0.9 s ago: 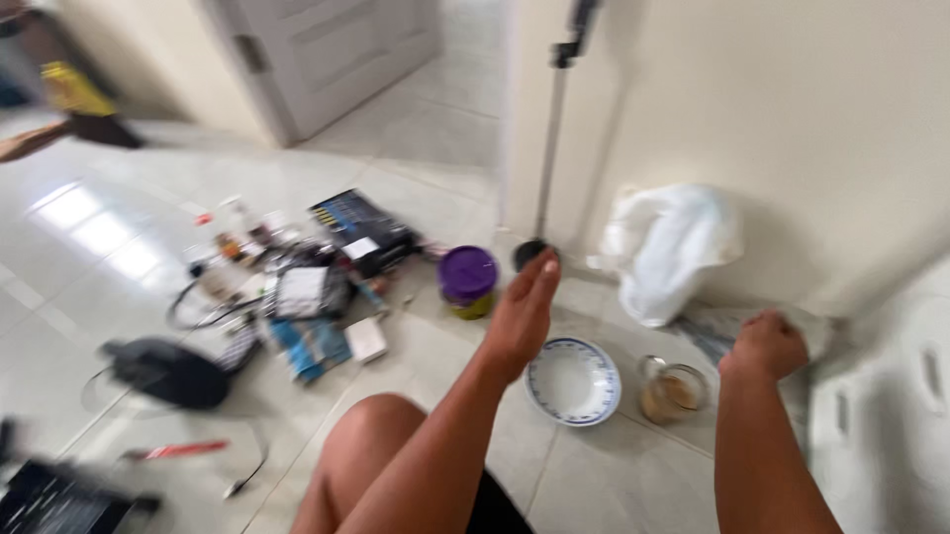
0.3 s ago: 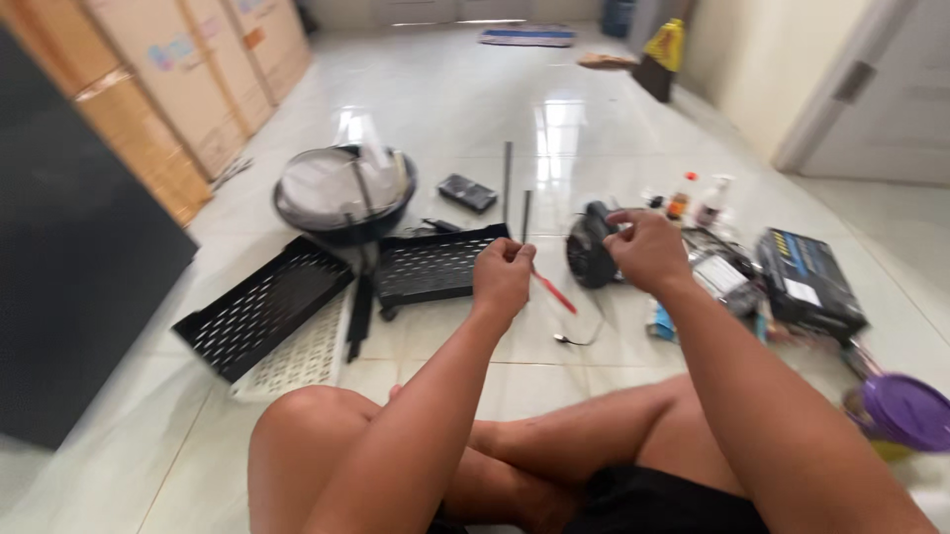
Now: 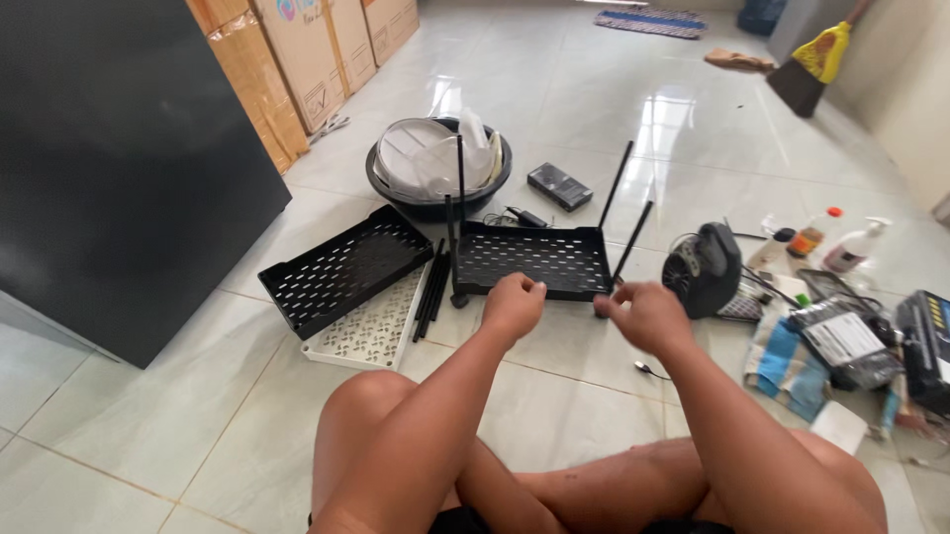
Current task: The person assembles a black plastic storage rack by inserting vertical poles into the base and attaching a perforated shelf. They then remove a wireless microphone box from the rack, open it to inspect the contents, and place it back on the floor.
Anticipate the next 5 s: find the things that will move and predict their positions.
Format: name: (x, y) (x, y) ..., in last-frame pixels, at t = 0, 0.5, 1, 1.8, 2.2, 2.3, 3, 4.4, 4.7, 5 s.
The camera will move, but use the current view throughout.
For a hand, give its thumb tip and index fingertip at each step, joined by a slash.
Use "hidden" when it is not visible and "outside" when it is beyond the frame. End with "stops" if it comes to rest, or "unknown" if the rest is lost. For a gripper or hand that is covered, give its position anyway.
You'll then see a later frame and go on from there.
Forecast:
black wheeled rack base with four upright poles: (531, 261) (526, 277) (554, 264) (551, 253) stops
blue and white striped cloth: (787, 368) (787, 368) (787, 368) (787, 368) (764, 336) (753, 303) (580, 324) (655, 314) (711, 318) (725, 357)
left hand: (541, 284)/(533, 294) (459, 261)/(436, 256) (480, 267)/(449, 244) (493, 274)/(488, 274) (511, 270)/(503, 264) (544, 266)/(523, 250) (570, 280)/(564, 301) (527, 268)/(528, 290) (525, 271)/(522, 278) (524, 275)/(523, 287)
right hand: (597, 302)/(617, 303) (625, 286)/(648, 282) (656, 290)/(653, 289) (739, 359)/(754, 365) (789, 309)/(799, 324) (788, 270)/(793, 279) (593, 307)/(590, 316) (665, 277)/(664, 286) (742, 282)/(752, 282) (692, 309)/(706, 303)

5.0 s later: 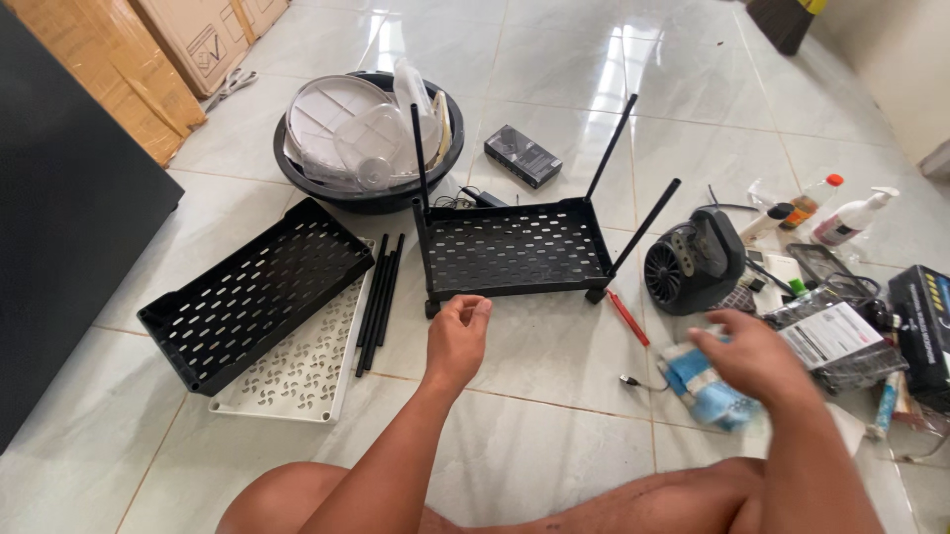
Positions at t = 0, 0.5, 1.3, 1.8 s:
left hand: (486, 300)/(486, 312) (490, 293)/(485, 323) (332, 360)/(282, 315) (23, 499)/outside
right hand: (696, 335)/(712, 322) (630, 328)/(633, 329) (345, 363)/(356, 301) (19, 455)/(52, 337)

